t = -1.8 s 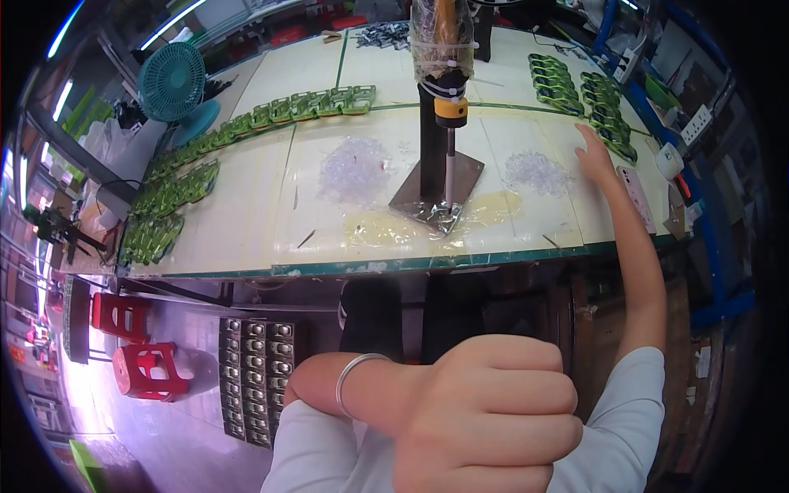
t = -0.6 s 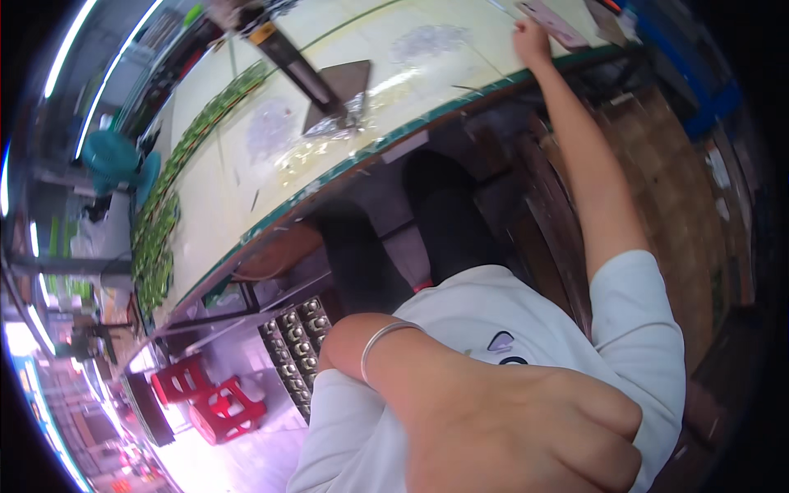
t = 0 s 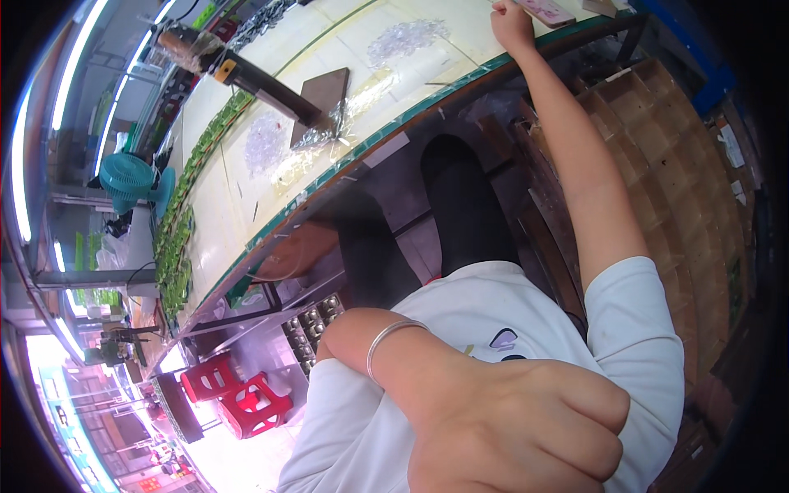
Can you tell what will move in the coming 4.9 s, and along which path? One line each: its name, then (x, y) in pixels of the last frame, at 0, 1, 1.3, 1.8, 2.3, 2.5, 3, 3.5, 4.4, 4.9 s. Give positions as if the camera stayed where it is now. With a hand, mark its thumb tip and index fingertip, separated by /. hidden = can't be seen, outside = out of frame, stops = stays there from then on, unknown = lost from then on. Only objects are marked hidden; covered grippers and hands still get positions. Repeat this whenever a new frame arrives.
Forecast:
green toy car body shell: hidden hidden (184, 223) (205, 204) (343, 223) (369, 212) (422, 177) (424, 177) (412, 170) (412, 171)
small clear plastic insert: hidden hidden hidden hidden hidden hidden hidden (266, 186) (399, 191) hidden
left hand: outside (264, 202)/(269, 193) (212, 212)/(200, 208) (213, 218)/(196, 212) (304, 208)/(298, 200) (273, 173)/(272, 171) (271, 188)/(271, 186) (268, 191)/(266, 192) (401, 210)/(393, 180) (403, 209)/(395, 179)
right hand: (497, 11)/(498, 8) (499, 12)/(499, 8) (520, 18)/(520, 14) (490, 67)/(485, 60) (349, 224)/(348, 202) (372, 221)/(371, 195) (419, 195)/(415, 169) (419, 207)/(411, 170) (431, 196)/(415, 146) (433, 198)/(417, 148)

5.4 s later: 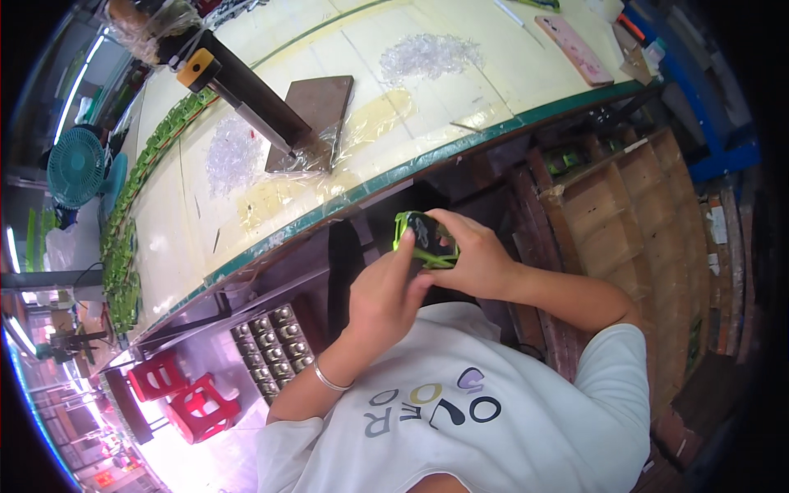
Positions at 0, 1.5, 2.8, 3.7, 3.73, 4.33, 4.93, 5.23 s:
green toy car body shell: (425, 239) (428, 308) (428, 310) (431, 311) (431, 311) (432, 310) (432, 310) (400, 287)
small clear plastic insert: hidden hidden hidden (443, 61) (445, 62) (454, 90) (469, 95) (411, 199)
left hand: (423, 273)/(400, 228) (397, 278)/(412, 268) (397, 279)/(411, 269) (403, 279)/(416, 268) (402, 279)/(416, 268) (404, 279)/(418, 268) (403, 279)/(418, 269) (377, 266)/(390, 247)
right hand: (427, 270)/(427, 219) (399, 87)/(403, 82) (423, 89)/(433, 88) (444, 63)/(441, 60) (446, 64)/(443, 62) (469, 71)/(464, 73) (486, 81)/(476, 79) (438, 178)/(426, 179)

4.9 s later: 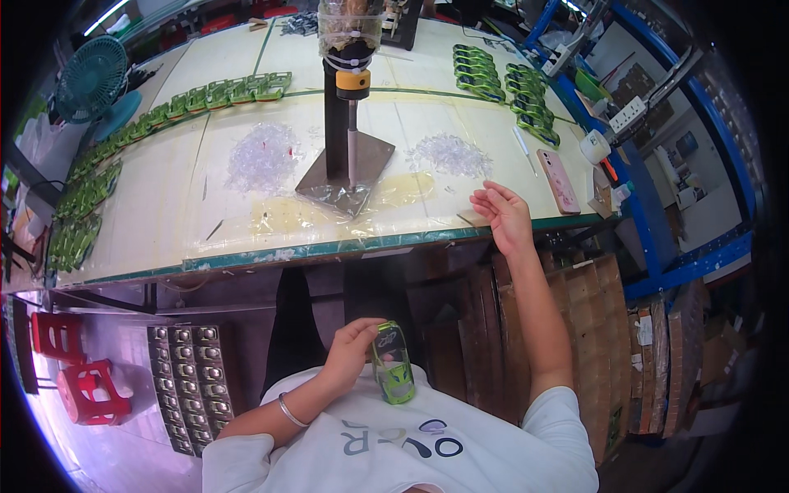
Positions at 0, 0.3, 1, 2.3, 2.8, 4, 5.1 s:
green toy car body shell: (393, 362) (387, 330) (390, 319) (383, 312) (389, 286) (380, 234) (387, 225)
small clear plastic insert: (473, 197) (417, 261) (396, 286) hidden hidden hidden hidden
left hand: (375, 329)/(387, 324) (373, 307)/(385, 295) (380, 311)/(389, 290) (364, 319)/(371, 278) (349, 286)/(363, 243) (358, 246)/(365, 188) (354, 217)/(383, 195)
right hand: (491, 191)/(483, 186) (445, 252)/(434, 249) (412, 294)/(403, 286) (373, 344)/(367, 311) (415, 254)/(371, 242) (408, 202)/(357, 196) (428, 190)/(377, 191)

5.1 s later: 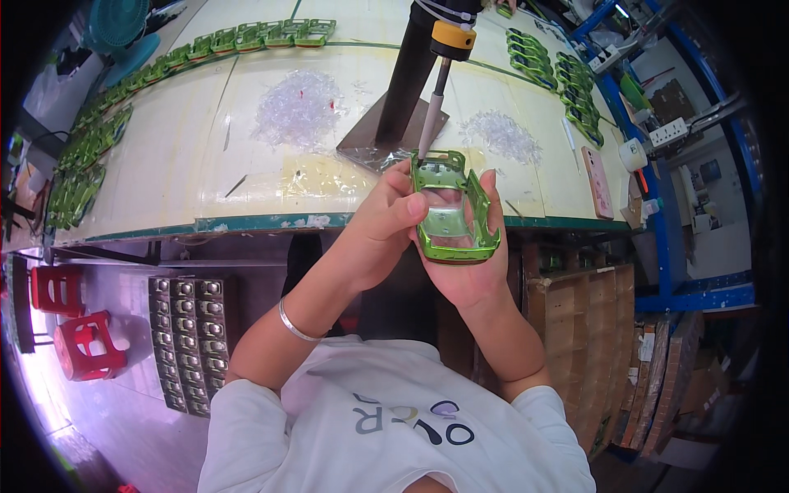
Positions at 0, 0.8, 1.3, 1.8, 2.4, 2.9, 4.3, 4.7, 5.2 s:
green toy car body shell: (451, 207) (443, 206) (457, 198) (459, 196) (533, 215) (538, 100) (539, 89) stops
green toy car body shell: hidden hidden hidden hidden hidden hidden (395, 264) (436, 271) (445, 265)
left hand: (430, 197)/(446, 171) (428, 254)/(387, 168) (437, 285)/(388, 163) (446, 282)/(389, 161) (318, 225)/(312, 201) (253, 161)/(251, 156) (271, 157)/(271, 138) (253, 133)/(256, 124) (243, 135)/(245, 128)
right hand: (497, 174)/(444, 166) (465, 169)/(418, 178) (472, 162)/(418, 172) (476, 161)/(420, 171) (549, 182)/(513, 178) (529, 107)/(528, 91) (409, 240)/(364, 252) (443, 258)/(420, 268) (449, 249)/(427, 259)

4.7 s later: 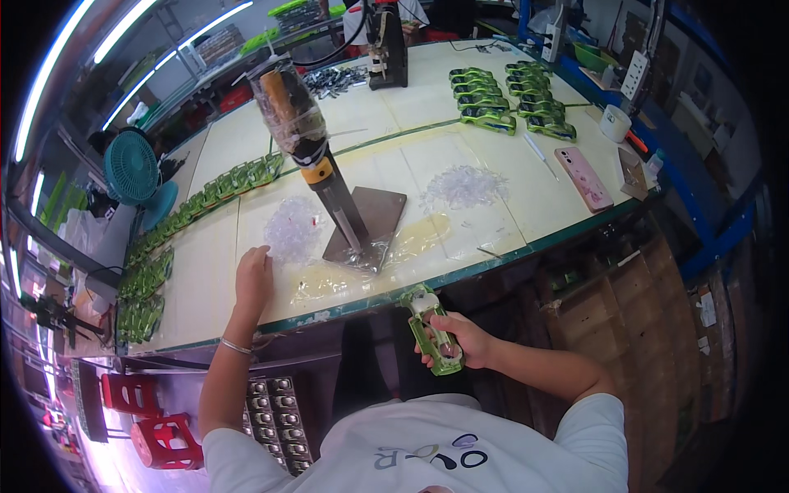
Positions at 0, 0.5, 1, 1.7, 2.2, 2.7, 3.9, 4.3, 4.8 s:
green toy car body shell: (433, 329) (439, 322) (439, 324) (440, 311) (432, 321) (430, 321) (416, 365) stops
small clear plastic insert: hidden (265, 257) (269, 280) (405, 335) (411, 333) hidden hidden hidden hidden
left hand: (267, 257)/(268, 249) (261, 260)/(261, 254) (268, 282)/(270, 276) (396, 347)/(395, 325) (406, 348)/(412, 325) (412, 353)/(412, 318) (387, 346)/(406, 341) (389, 350)/(408, 346) (389, 351)/(408, 347)
right hand: (432, 317)/(420, 330) (436, 308)/(425, 321) (438, 312)/(417, 319) (435, 344)/(443, 288) (433, 342)/(439, 296) (431, 346)/(436, 298) (472, 223)/(474, 224) (477, 219)/(479, 221) (478, 225)/(479, 223)

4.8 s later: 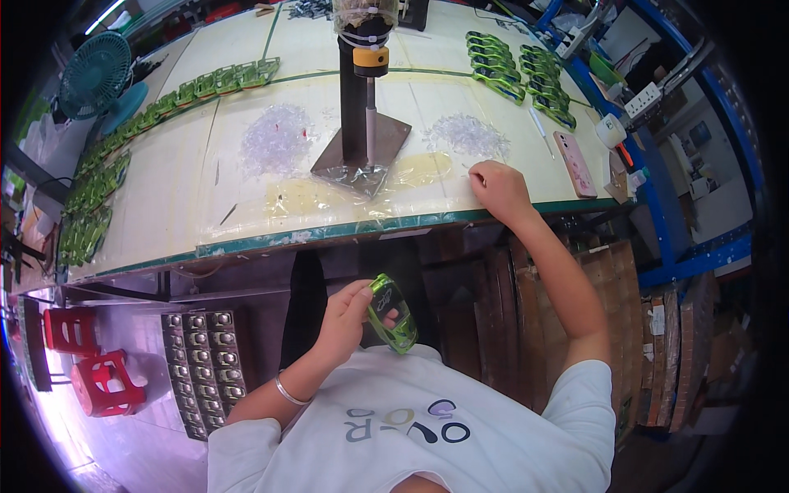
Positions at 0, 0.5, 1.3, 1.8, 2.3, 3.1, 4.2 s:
green toy car body shell: (391, 313) (391, 310) (405, 313) (398, 284) (396, 291) (406, 216) (408, 211)
small clear plastic insert: (471, 174) (469, 186) (415, 283) hidden hidden hidden hidden
left hand: (368, 289)/(386, 287) (369, 284)/(388, 282) (394, 298)/(412, 291) (372, 277)/(395, 268) (388, 320)/(383, 257) (386, 230)/(370, 174) (379, 206)/(374, 176)
right hand: (475, 177)/(475, 175) (471, 186)/(473, 188) (428, 293)/(429, 286) (407, 315)/(410, 247) (392, 328)/(384, 287) (429, 177)/(373, 179) (445, 177)/(390, 180)

